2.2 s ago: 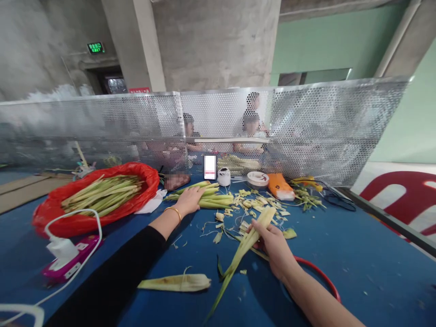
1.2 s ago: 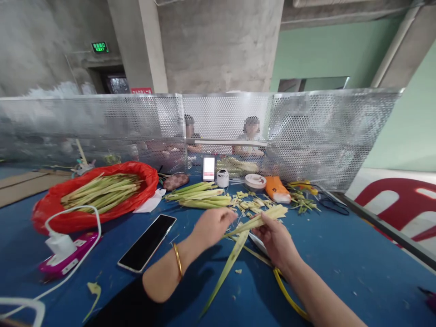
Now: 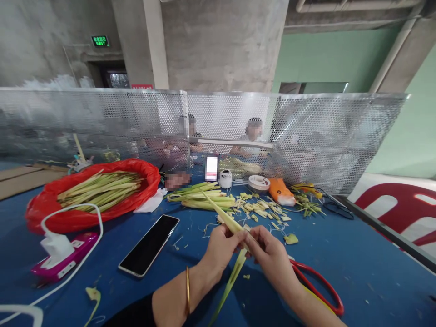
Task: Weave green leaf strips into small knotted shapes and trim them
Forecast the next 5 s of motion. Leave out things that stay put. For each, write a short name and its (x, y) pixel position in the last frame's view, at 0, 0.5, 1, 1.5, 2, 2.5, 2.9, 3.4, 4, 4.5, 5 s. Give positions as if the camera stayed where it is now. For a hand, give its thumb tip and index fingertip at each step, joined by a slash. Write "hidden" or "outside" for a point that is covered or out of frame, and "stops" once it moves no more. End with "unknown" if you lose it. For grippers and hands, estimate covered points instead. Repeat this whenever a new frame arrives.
pale green leaf strip: (232, 223) (235, 227) (241, 229) (242, 224) (243, 221) (235, 224) (246, 222) (251, 236) (247, 233) (245, 228) (245, 226)
scissors with red and yellow handles: (296, 266) (296, 266) (296, 266) (296, 266) (296, 266) (296, 266) (296, 266) (296, 266) (290, 267) (315, 270) (298, 284)
left hand: (251, 229)/(244, 235) (248, 230)/(244, 234) (248, 230)/(247, 233) (253, 247)/(251, 233) (246, 231)/(246, 230) (247, 236)/(245, 230) (251, 233)/(246, 250) (244, 234)/(237, 247) (241, 233)/(235, 245) (238, 227)/(234, 241) (241, 228)/(237, 242)
right hand: (244, 234)/(250, 244) (243, 236)/(246, 240) (249, 232)/(250, 244) (253, 227)/(255, 240) (251, 229)/(252, 230) (241, 245)/(246, 236) (260, 226)/(259, 233) (256, 227)/(255, 230) (321, 298)/(292, 259) (309, 289)/(297, 260) (298, 303)/(280, 267)

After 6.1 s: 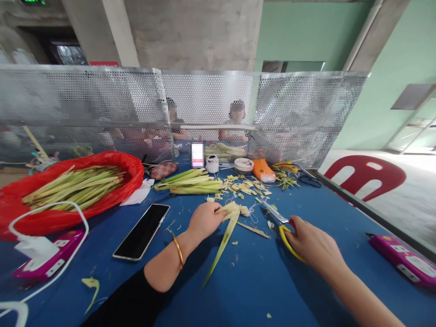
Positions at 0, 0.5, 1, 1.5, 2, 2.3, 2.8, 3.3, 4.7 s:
pale green leaf strip: (228, 211) (224, 216) (222, 214) (210, 199) (218, 204) (192, 209) stops
long tapered green leaf strip: (224, 242) (228, 205) (231, 199) (255, 190) (256, 185) (253, 188) (240, 208) (226, 212) (231, 218)
scissors with red and yellow handles: (285, 224) (282, 225) (282, 225) (282, 225) (282, 225) (282, 225) (282, 225) (282, 225) (263, 239)
left hand: (228, 211)/(223, 222) (221, 217)/(217, 220) (226, 215)/(221, 217) (205, 201)/(211, 196) (218, 199)/(221, 202) (219, 207)/(231, 201) (234, 214)/(237, 216) (228, 212)/(227, 222) (236, 215)/(235, 223)
right hand: (288, 229)/(290, 223) (245, 249)/(235, 243) (236, 193)/(238, 196) (269, 189)/(274, 189) (263, 191)/(267, 189) (260, 192)/(264, 191) (248, 211)/(244, 208) (276, 214)/(274, 209) (259, 251)/(255, 233)

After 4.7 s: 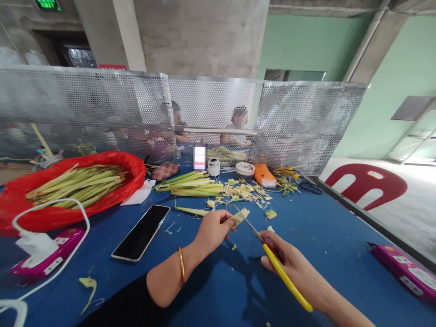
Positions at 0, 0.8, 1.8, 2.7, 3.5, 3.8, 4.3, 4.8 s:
pale green leaf strip: (196, 212) (196, 212) (196, 212) (196, 212) (196, 212) (215, 199) (199, 216) (199, 216)
long tapered green leaf strip: (233, 221) (232, 220) (221, 211) (205, 224) (229, 256) (225, 239) (221, 218) (220, 238)
scissors with red and yellow handles: (264, 243) (263, 245) (268, 220) (286, 234) (299, 230) (282, 249) (269, 215) (268, 214)
left hand: (237, 219)/(235, 227) (237, 219)/(234, 226) (229, 211)/(227, 215) (215, 220)/(210, 227) (242, 249)/(230, 258) (219, 200)/(222, 208) (224, 216)/(222, 221) (227, 240)/(222, 236)
right hand: (259, 256)/(256, 238) (258, 256)/(256, 243) (274, 229)/(267, 221) (290, 241)/(284, 231) (299, 239)/(291, 232) (285, 257)/(270, 245) (275, 218)/(271, 212) (215, 163)/(218, 159)

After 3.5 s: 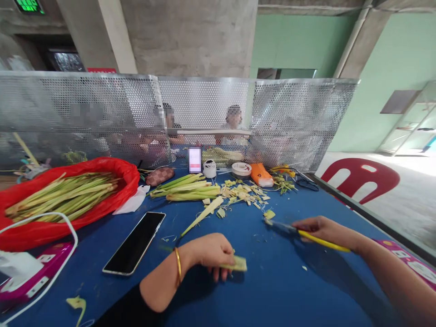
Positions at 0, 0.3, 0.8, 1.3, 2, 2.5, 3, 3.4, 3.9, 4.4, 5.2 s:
pale green leaf strip: (206, 213) (212, 204) (196, 223) stops
long tapered green leaf strip: (228, 263) (224, 245) (219, 222) (219, 244) (214, 238) stops
scissors with red and yellow handles: (298, 232) (283, 253) (268, 216) stops
spool of white string: (210, 169) (210, 169) (210, 169) (207, 168) (232, 146) (268, 134) (279, 171) (267, 184) (251, 193) stops
left hand: (241, 255)/(229, 265) (217, 204)/(219, 212) (222, 220)/(220, 226) (226, 245)/(221, 241) (214, 210)/(215, 207) (239, 174)/(232, 166) (235, 205)/(233, 211) (246, 190)/(237, 186) (244, 202)/(237, 191) (242, 213)/(228, 185) (242, 215)/(231, 185)
right hand: (299, 240)/(291, 233) (286, 261)/(270, 249) (274, 219)/(270, 213) (211, 166)/(214, 161) (235, 145)/(240, 139) (269, 136)/(269, 133) (283, 171)/(276, 168) (265, 193)/(268, 175) (252, 212)/(255, 181) (260, 198)/(261, 194) (261, 200)/(264, 205)

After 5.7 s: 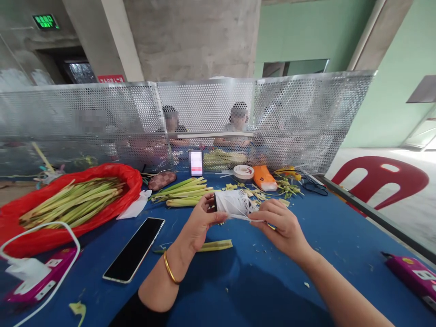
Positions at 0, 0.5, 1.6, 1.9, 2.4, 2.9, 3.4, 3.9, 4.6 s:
spool of white string: (232, 203) (219, 198) (236, 203) (231, 201) (228, 199) (241, 217) (234, 205) (236, 205) (242, 213)
left hand: (230, 213)/(220, 195) (212, 196)/(212, 197) (240, 215)/(222, 198) (236, 213)/(217, 195) (232, 217)/(216, 190) (246, 237)/(238, 203) (238, 222)/(222, 193) (236, 224)/(226, 192) (246, 234)/(233, 199)
right hand: (253, 220)/(248, 220) (254, 222)/(255, 228) (241, 219)/(244, 226) (254, 213)/(251, 218) (264, 207)/(260, 214) (253, 217)/(252, 220) (261, 218)/(265, 226) (277, 196)/(277, 191) (254, 220)/(255, 225)

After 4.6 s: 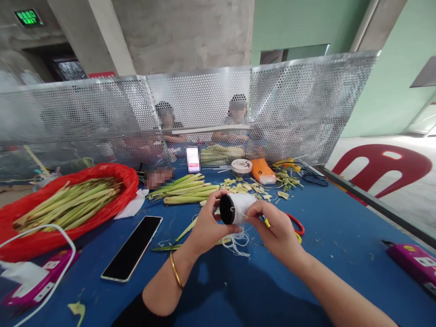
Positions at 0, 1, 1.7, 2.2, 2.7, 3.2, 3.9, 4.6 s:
spool of white string: (238, 208) (233, 203) (233, 202) (225, 205) (223, 206) (224, 208) (211, 197) (206, 172)
left hand: (242, 229)/(229, 195) (243, 219)/(222, 195) (220, 202)/(223, 202) (229, 205)/(226, 202) (230, 204)/(225, 200) (231, 205)/(227, 201) (211, 193)/(209, 196) (213, 167)/(204, 166)
right hand: (250, 215)/(251, 220) (245, 217)/(245, 221) (240, 226)/(238, 232) (237, 231)/(237, 237) (237, 229)/(235, 229) (238, 233)/(232, 238) (240, 235)/(235, 244) (257, 204)/(260, 216)

